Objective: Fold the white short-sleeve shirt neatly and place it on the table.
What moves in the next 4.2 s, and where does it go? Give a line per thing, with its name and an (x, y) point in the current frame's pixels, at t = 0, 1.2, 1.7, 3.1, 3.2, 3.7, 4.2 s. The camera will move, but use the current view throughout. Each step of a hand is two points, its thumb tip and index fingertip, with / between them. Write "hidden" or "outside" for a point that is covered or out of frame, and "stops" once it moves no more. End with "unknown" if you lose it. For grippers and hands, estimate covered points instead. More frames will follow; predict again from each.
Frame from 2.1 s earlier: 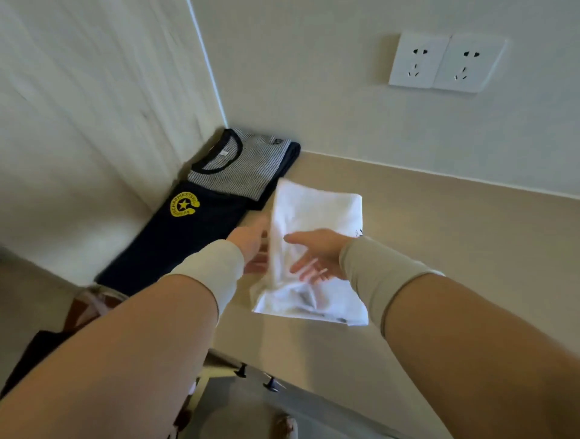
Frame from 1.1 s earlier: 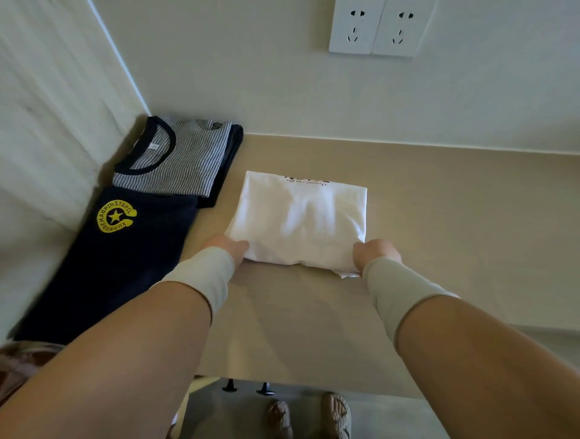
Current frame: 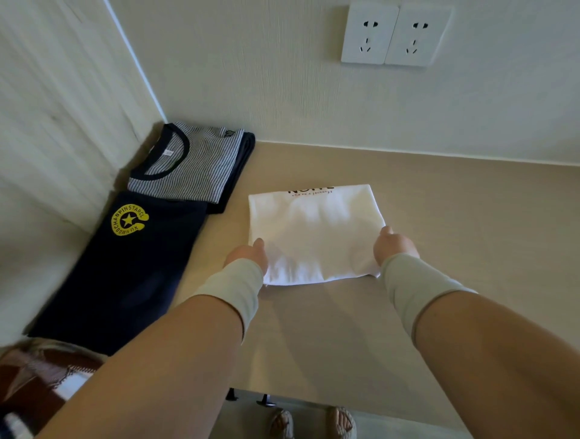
white short-sleeve shirt: (315, 235) (316, 244) (317, 246) (325, 244) (325, 244) (323, 256) (241, 234)
left hand: (248, 250)/(242, 233) (292, 215)/(276, 197) (269, 209)/(268, 199) (312, 265)/(296, 238) (308, 263)/(292, 236) (285, 265)/(269, 263) (162, 224)/(170, 236)
right hand: (391, 242)/(392, 236) (343, 215)/(360, 199) (347, 205)/(340, 190) (354, 263)/(361, 240) (359, 260)/(366, 241) (374, 241)/(375, 242) (304, 188)/(298, 181)

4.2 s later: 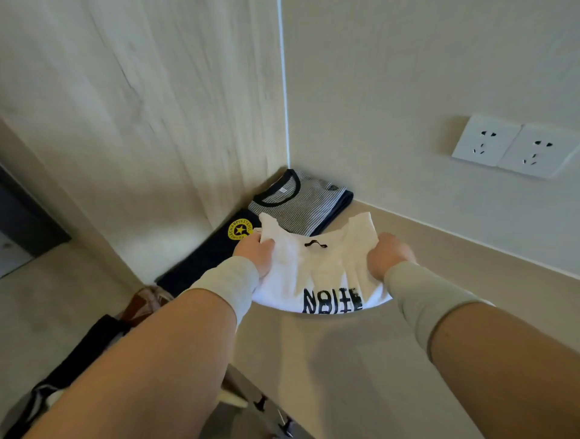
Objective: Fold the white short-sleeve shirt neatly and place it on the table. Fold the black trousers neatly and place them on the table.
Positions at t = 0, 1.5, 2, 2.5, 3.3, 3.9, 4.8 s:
white short-sleeve shirt: (319, 270) (227, 263) (230, 264) (236, 270) (234, 265) stops
black trousers: (77, 362) (77, 362) (77, 362) (77, 362) (77, 362) (77, 362) outside
left hand: (268, 241)/(269, 251) (178, 288)/(174, 277) unknown
right hand: (383, 252)/(380, 244) (283, 254)/(288, 242) (264, 242)/(285, 243) (290, 239)/(292, 244) (241, 261)/(248, 241) (187, 293)/(182, 282) (122, 360)/(123, 364)

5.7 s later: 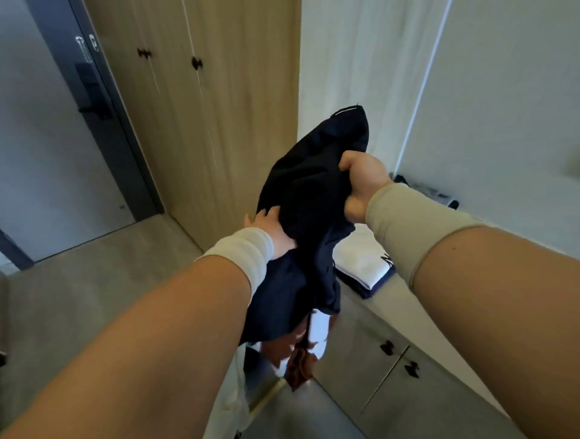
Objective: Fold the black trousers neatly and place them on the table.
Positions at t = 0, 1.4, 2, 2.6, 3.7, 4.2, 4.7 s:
black trousers: (299, 240) outside outside outside outside (559, 397) (552, 386)
left hand: (301, 242)/(277, 211) outside outside outside outside outside outside
right hand: (333, 176)/(322, 169) outside outside outside outside outside outside

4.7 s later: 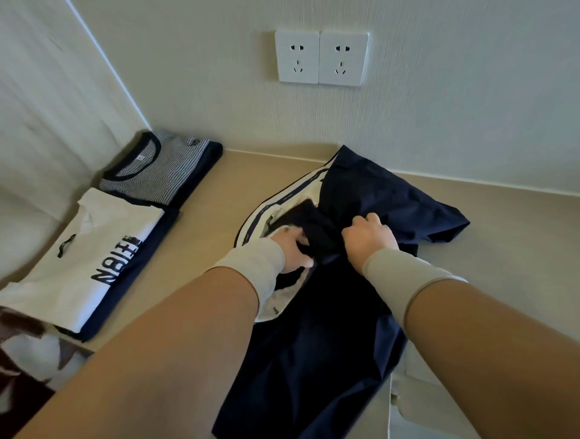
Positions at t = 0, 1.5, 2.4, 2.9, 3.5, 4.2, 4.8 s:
black trousers: (326, 299) (348, 255) (360, 253) (358, 253) (371, 248) (365, 255) (371, 267)
left hand: (316, 260)/(305, 234) (330, 121)/(341, 116) (363, 114)/(358, 117) (306, 129)/(301, 135) (305, 103)/(305, 112) (321, 94)/(310, 133) (361, 148)/(361, 139)
right hand: (353, 242)/(348, 234) (370, 116)/(369, 126) (371, 106)/(369, 117) (386, 114)/(394, 129) (418, 142)/(436, 161) (364, 127)/(358, 135) (366, 106)/(362, 131)

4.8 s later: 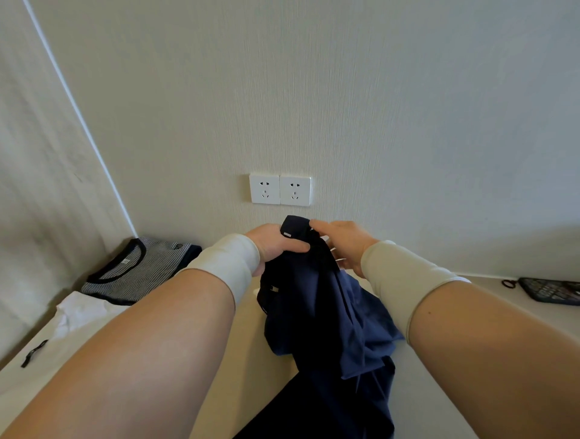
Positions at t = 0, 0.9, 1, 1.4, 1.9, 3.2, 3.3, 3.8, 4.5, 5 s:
black trousers: (326, 337) (327, 339) (327, 339) (327, 338) (328, 336) (321, 348) (319, 349) (320, 345) (323, 343) (326, 342)
left hand: (309, 252)/(309, 245) (310, 240)/(305, 236) (308, 238)/(308, 236) (311, 233)/(308, 242) (314, 241)/(314, 239) (282, 252)/(272, 253) (274, 243)/(267, 240) (303, 247)/(305, 253) (313, 251)/(316, 259) (319, 256)/(320, 255)
right hand: (309, 227)/(310, 240) (311, 238)/(318, 238) (315, 231)/(321, 235) (316, 230)/(320, 234) (319, 229)/(323, 241) (306, 272)/(306, 275) (308, 264)/(310, 267) (314, 256)/(314, 260) (316, 242)/(322, 255) (319, 241)/(328, 261)

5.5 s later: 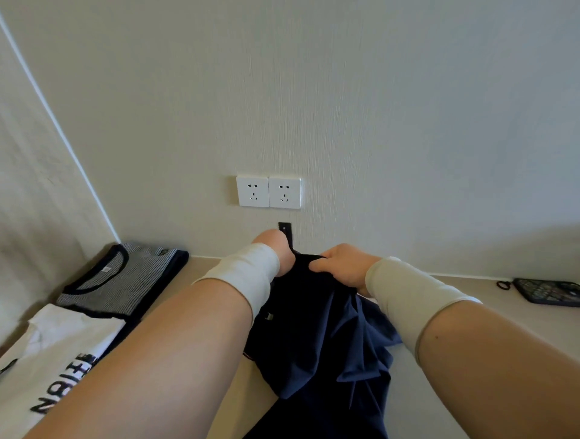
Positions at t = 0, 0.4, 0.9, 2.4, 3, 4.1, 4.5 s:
black trousers: (322, 353) (322, 344) (321, 344) (327, 343) stops
left hand: (288, 253)/(282, 260) (305, 247)/(301, 252) (297, 242)/(300, 250) (316, 237)/(311, 248) (315, 245)/(310, 249) (319, 248)/(324, 252) (316, 241)/(309, 252)
right hand: (307, 267)/(313, 278) (312, 255)/(321, 264) (318, 250)/(317, 259) (315, 244)/(315, 251) (320, 246)/(311, 249) (323, 237)/(329, 241) (318, 235)/(327, 243)

